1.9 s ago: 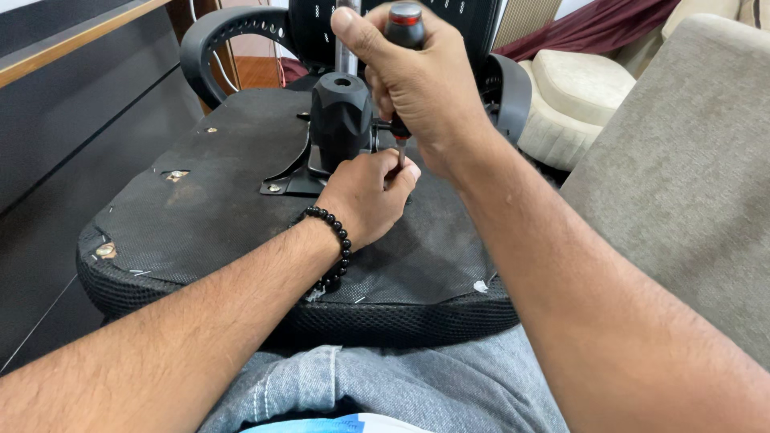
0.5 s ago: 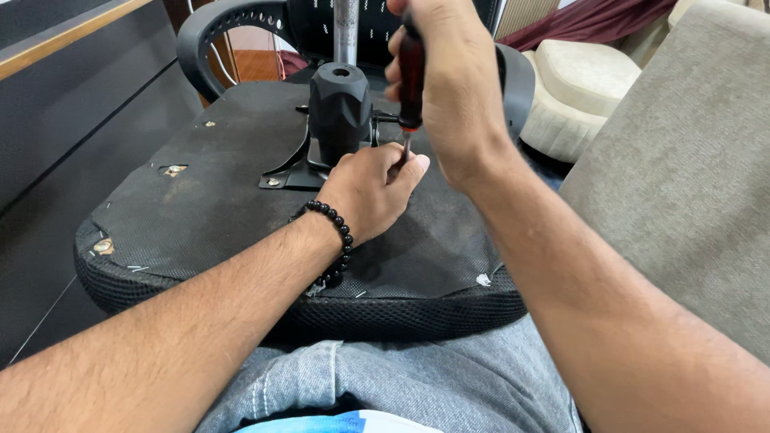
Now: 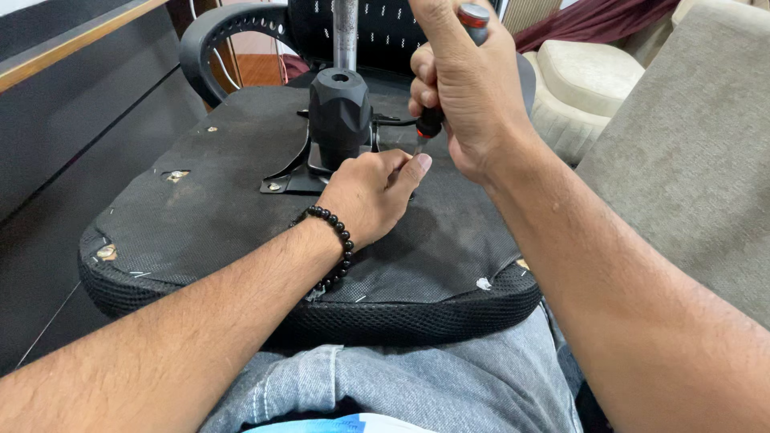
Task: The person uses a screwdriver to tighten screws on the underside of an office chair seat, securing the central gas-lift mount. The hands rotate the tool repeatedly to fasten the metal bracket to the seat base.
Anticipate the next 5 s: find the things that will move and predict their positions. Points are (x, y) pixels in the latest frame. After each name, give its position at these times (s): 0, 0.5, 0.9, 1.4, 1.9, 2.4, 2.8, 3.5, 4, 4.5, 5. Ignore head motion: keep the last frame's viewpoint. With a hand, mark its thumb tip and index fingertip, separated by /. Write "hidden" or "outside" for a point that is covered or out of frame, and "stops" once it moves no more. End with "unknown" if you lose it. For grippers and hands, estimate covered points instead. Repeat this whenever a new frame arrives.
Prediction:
red and black screwdriver: (443, 94) (409, 90) (420, 93) (414, 94) (414, 91) (418, 89) (408, 92) (406, 93) (408, 92) (410, 88) (423, 100)
left hand: (425, 161)/(404, 192) (421, 161)/(396, 195) (421, 162)/(394, 197) (423, 156)/(411, 171) (422, 158)/(403, 189) (421, 160)/(399, 192) (422, 158)/(400, 189) (423, 159)/(399, 189) (419, 162)/(398, 192) (416, 159)/(404, 188) (423, 167)/(393, 201)
right hand: (418, 4)/(425, 32) (375, 18)/(394, 44) (389, 8)/(388, 46) (384, 17)/(400, 39) (396, 14)/(397, 31) outside/(393, 46) (368, 22)/(388, 52) outside/(399, 41) outside/(383, 40) outside/(404, 20) outside/(413, 75)

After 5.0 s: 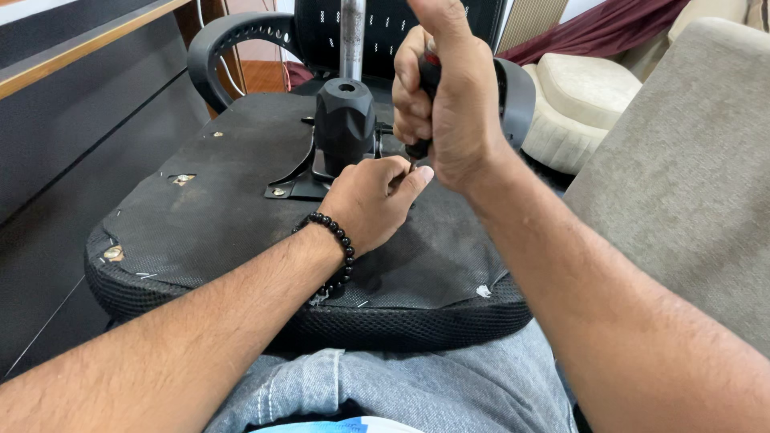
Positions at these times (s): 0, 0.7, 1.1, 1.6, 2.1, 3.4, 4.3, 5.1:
red and black screwdriver: (426, 111) (444, 106) (437, 105) (432, 102) (415, 116) (444, 95) (432, 99) (449, 108)
left hand: (424, 174)/(395, 208) (423, 175)/(416, 178) (423, 176)/(413, 179) (419, 176)/(413, 178) (426, 181)/(408, 197) (418, 169)/(418, 178) stops
right hand: (443, 7)/(417, 86) (451, 20)/(456, 62) (444, 23)/(441, 67) (419, 1)/(422, 33) (386, 8)/(393, 85) (430, 15)/(461, 23) outside/(423, 26) (460, 5)/(471, 66)

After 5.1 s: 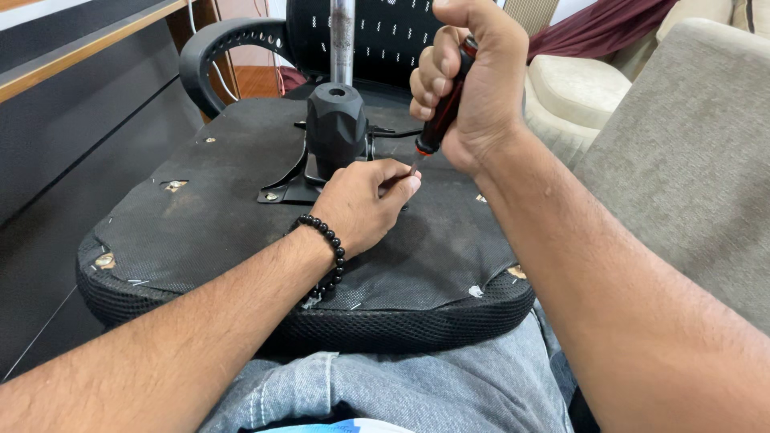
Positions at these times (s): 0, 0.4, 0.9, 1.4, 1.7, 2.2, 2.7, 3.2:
red and black screwdriver: (442, 111) (436, 110) (430, 105) (421, 103) (427, 104) (425, 104) (424, 114) (431, 114)
left hand: (415, 182)/(411, 179) (412, 183)/(413, 180) (413, 177)/(417, 177) (411, 176)/(411, 179) (409, 175)/(409, 182) (412, 181)/(400, 197) (421, 181)/(409, 191) (420, 183)/(410, 192)
right hand: (450, 9)/(463, 69) (435, 12)/(444, 71) outside/(423, 60) (459, 4)/(408, 59) (443, 20)/(431, 34) (431, 18)/(414, 42) (441, 25)/(431, 80) (443, 33)/(424, 72)

